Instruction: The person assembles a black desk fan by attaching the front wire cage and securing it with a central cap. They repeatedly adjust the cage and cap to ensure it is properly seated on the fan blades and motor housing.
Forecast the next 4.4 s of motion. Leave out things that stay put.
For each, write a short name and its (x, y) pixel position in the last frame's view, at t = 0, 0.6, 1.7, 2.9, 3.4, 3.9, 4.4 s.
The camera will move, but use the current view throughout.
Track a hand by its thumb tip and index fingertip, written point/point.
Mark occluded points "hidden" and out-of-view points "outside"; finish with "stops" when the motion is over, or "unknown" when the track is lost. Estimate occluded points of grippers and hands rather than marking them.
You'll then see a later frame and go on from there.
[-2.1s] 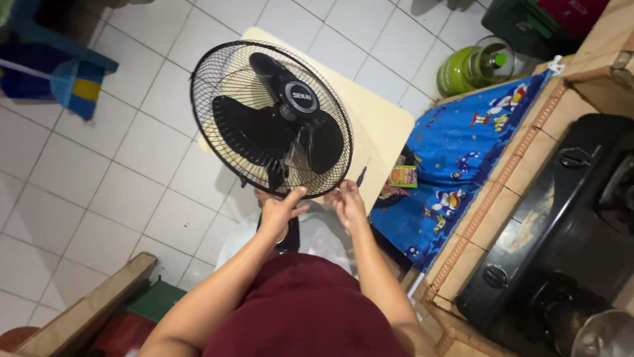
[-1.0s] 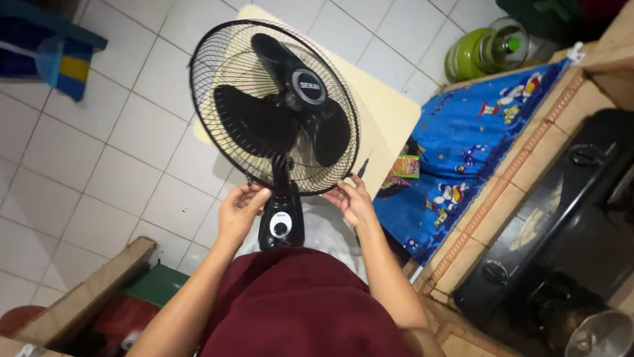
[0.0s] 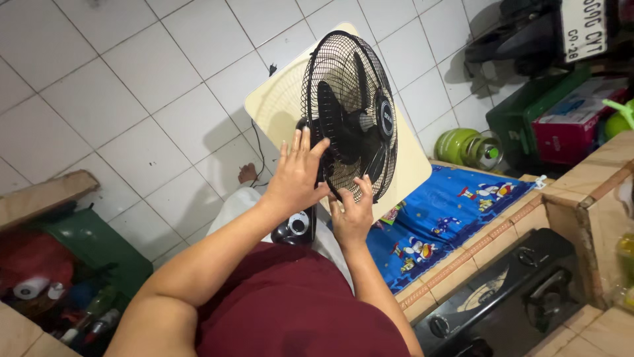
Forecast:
black desk fan: (337, 134) (339, 134) (331, 124) (333, 121) (334, 120) (329, 114) (330, 108)
left hand: (324, 185)/(322, 145) (320, 181)/(313, 137) (319, 165)/(308, 156) (331, 184)/(324, 160) (328, 177)/(323, 157) (331, 159)/(331, 155) (329, 155)/(329, 152)
right hand: (332, 197)/(340, 190) (331, 200)/(334, 192) (326, 198)/(336, 193) (336, 186)/(342, 188) (335, 184)/(344, 188) (320, 178)/(326, 171) (332, 168)/(327, 158)

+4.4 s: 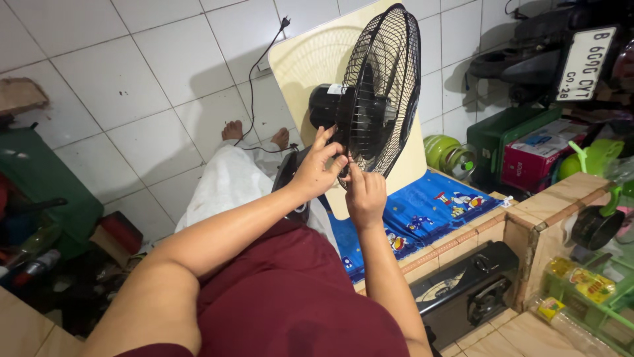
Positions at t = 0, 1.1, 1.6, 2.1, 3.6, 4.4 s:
left hand: (347, 160)/(345, 157) (350, 161)/(348, 156) (351, 161)/(349, 157) (354, 155)/(351, 149) (356, 149)/(352, 143) (347, 188)/(341, 175)
right hand: (351, 173)/(352, 162) (348, 179)/(352, 168) (348, 178)/(357, 168) (349, 174)/(364, 161) (349, 170)/(366, 158) (357, 163)/(378, 151)

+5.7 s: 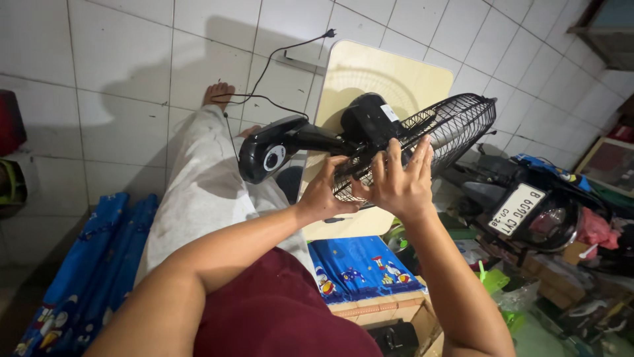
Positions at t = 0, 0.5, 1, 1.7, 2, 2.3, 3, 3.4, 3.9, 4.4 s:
black desk fan: (388, 144) (390, 142) (405, 146) (391, 169) (395, 175) (385, 176) (358, 162) (362, 160) (359, 162) (358, 167)
left hand: (360, 206)/(346, 158) (358, 203)/(345, 155) (352, 219)/(338, 152) (357, 160)/(361, 119) (356, 188)/(354, 137) (347, 201)/(345, 148) (368, 164)/(363, 138) (365, 155)/(365, 126) (334, 157)/(331, 138) (326, 142)/(321, 114)
right hand: (354, 172)/(389, 152) (355, 167)/(388, 144) (427, 169)/(474, 146) (415, 151)/(471, 124) (401, 178)/(458, 136) (412, 189)/(442, 167) (401, 176)/(386, 173) (409, 161)/(397, 163) (429, 84)/(398, 82) (417, 96)/(406, 88)

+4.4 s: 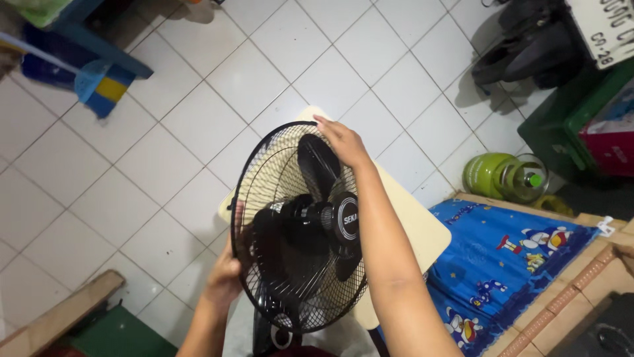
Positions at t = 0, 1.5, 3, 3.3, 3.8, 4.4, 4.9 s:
black desk fan: (302, 228) (300, 229) (315, 213) (314, 215) (321, 215) stops
left hand: (233, 251)/(244, 214) (247, 213)/(245, 169) (273, 200)/(274, 155) (266, 197)/(269, 157) (266, 194)/(273, 159) (268, 189)/(281, 163) (282, 192)/(292, 163)
right hand: (319, 125)/(315, 122) (378, 190)/(371, 190) (359, 290)/(361, 282) (339, 306)/(361, 288) (351, 309)/(369, 288) (344, 303)/(360, 293) (355, 302)/(356, 292)

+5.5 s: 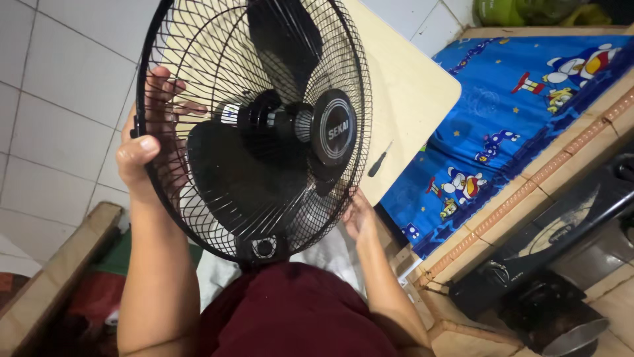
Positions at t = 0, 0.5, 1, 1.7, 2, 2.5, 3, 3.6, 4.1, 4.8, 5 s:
black desk fan: (266, 134) (270, 133) (275, 137) (272, 140) (285, 132) (265, 126) (258, 128) (265, 155) (258, 103) (252, 112) (251, 153)
left hand: (149, 141)/(165, 75) (151, 145)/(167, 78) (161, 152)/(169, 86) (148, 139)/(172, 81) (181, 149)/(186, 78) (158, 135)/(160, 62) (149, 118)/(147, 55) (248, 235)/(223, 209) (269, 199)/(253, 169) (279, 209)/(287, 207) (280, 218)/(289, 215)
right hand: (354, 193)/(347, 182) (367, 186)/(348, 187) (368, 185)/(359, 185) (368, 195)/(360, 194) (370, 179)/(358, 181) (353, 205)/(320, 200) (301, 230)/(290, 232) (311, 229)/(308, 232) (312, 181)/(310, 183) (271, 224)/(286, 209) (295, 221)/(305, 212)

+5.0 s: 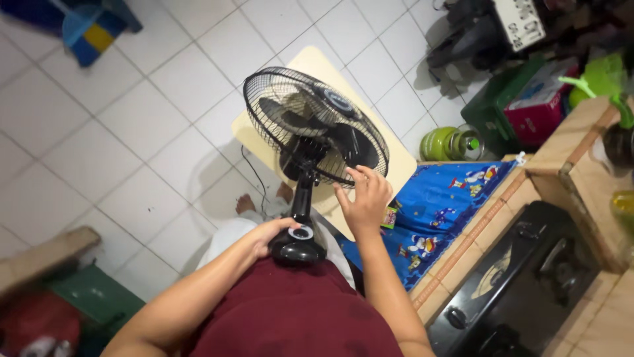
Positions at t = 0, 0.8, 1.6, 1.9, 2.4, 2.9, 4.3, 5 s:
black desk fan: (312, 147) (316, 159) (327, 152) (327, 151) (328, 147) (328, 146) (329, 154) (307, 136)
left hand: (298, 224)/(302, 227) (311, 231)/(299, 236) (324, 169)/(328, 154) (332, 172)/(336, 159) (324, 169)/(322, 157) (333, 172)/(324, 160) (335, 180)/(324, 166) (341, 177)/(332, 166)
right hand: (336, 186)/(349, 173) (339, 167)/(345, 162) (334, 170)/(342, 164) (334, 170)/(342, 163) (361, 177)/(369, 169) (375, 180)/(386, 171) (390, 182)/(387, 185) (368, 191)/(383, 177)

